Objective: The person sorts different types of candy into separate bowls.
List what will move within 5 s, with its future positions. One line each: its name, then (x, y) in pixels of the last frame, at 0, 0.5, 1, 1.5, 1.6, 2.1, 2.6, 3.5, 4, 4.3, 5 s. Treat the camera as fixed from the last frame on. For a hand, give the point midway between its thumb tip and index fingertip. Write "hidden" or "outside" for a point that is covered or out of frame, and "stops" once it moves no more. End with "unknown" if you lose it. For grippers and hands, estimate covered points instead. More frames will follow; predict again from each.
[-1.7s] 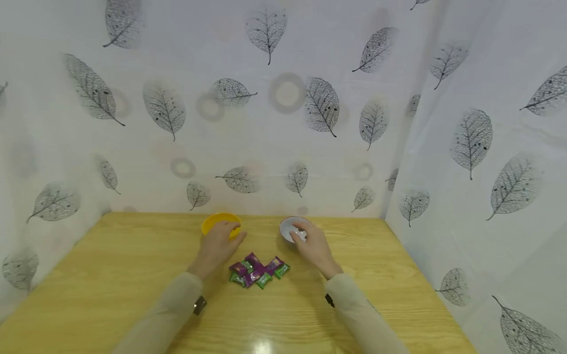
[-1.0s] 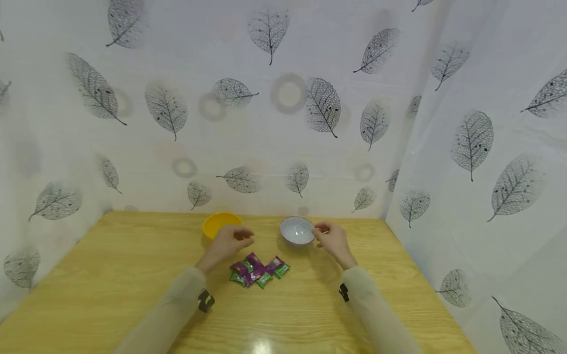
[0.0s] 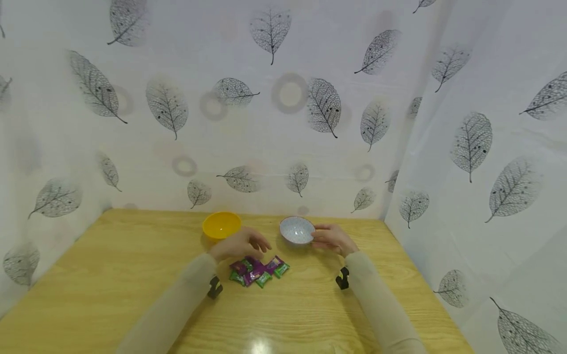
purple wrapped candy: (274, 265) (274, 265) (272, 265) (272, 267) (272, 268) (274, 261) (277, 247) (288, 232) (291, 229) (297, 237) (297, 237)
left hand: (266, 253) (272, 261) (272, 263) (272, 266) (271, 267) (274, 262) (275, 248) (285, 232) (287, 230) (287, 229) (279, 235)

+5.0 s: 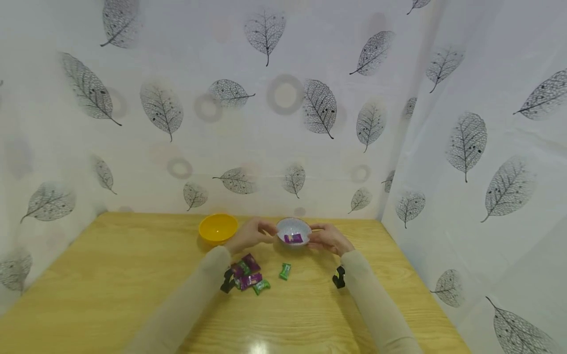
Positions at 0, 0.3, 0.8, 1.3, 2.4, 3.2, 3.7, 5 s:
purple wrapped candy: (252, 263) (252, 263) (252, 263) (253, 264) (259, 258) (269, 248) (281, 239) (292, 235)
left hand: (275, 237) (270, 244) (255, 260) (251, 263) (258, 262) (268, 252) (278, 242) (290, 238)

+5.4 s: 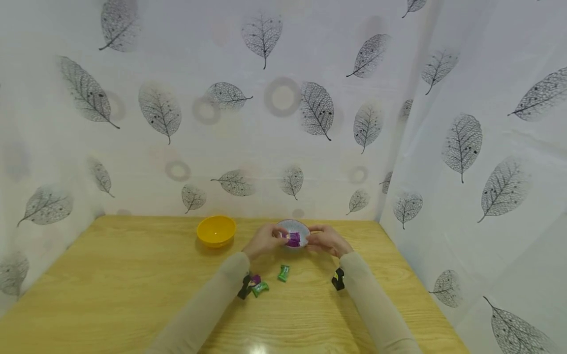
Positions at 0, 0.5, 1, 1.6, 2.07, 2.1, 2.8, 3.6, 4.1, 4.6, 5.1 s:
purple wrapped candy: (235, 274) (235, 274) (235, 274) (235, 274) (235, 274) (235, 274) (236, 273) (235, 274) (235, 273) (238, 269) (246, 261)
left hand: (287, 238) (284, 241) (270, 250) (248, 264) (234, 270) (234, 270) (233, 271) (233, 275) (233, 275) (235, 272) (244, 263)

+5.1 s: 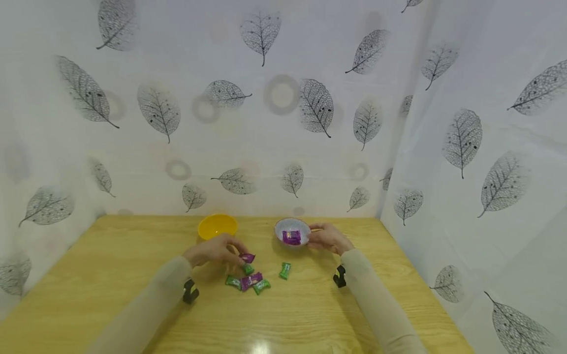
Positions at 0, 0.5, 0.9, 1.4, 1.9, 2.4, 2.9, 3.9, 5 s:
purple wrapped candy: (247, 259) (255, 247) (266, 245) (280, 237) (286, 233) (286, 233) (287, 238) stops
left hand: (245, 261) (254, 249) (265, 246) (278, 240) (285, 234) (288, 232) (281, 233) (264, 247) (245, 278)

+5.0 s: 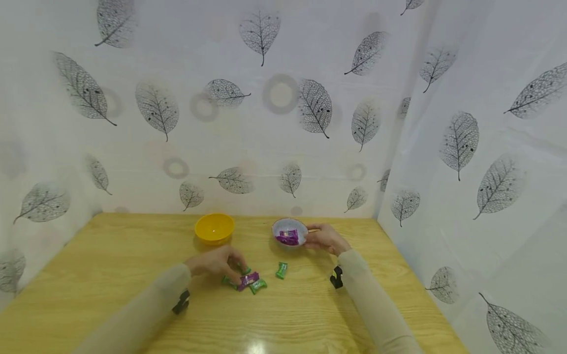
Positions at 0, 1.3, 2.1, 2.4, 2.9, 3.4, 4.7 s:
purple wrapped candy: (248, 280) (257, 277) (259, 260) (261, 250) (268, 241) (279, 232) (290, 236)
left hand: (242, 278) (252, 278) (255, 263) (257, 254) (266, 247) (276, 237) (285, 228)

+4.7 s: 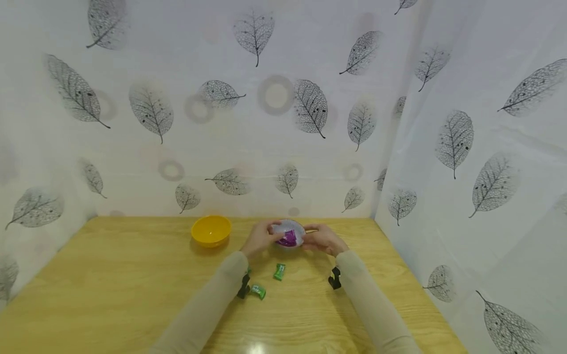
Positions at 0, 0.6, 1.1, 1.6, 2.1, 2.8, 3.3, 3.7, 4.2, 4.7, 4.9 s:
left hand: (282, 229) (271, 228) (257, 238) (241, 233) (224, 226) (192, 222) (193, 224) stops
right hand: (302, 234) (302, 234) (302, 233) (304, 224) (295, 227) (283, 261) (282, 270) (281, 273) stops

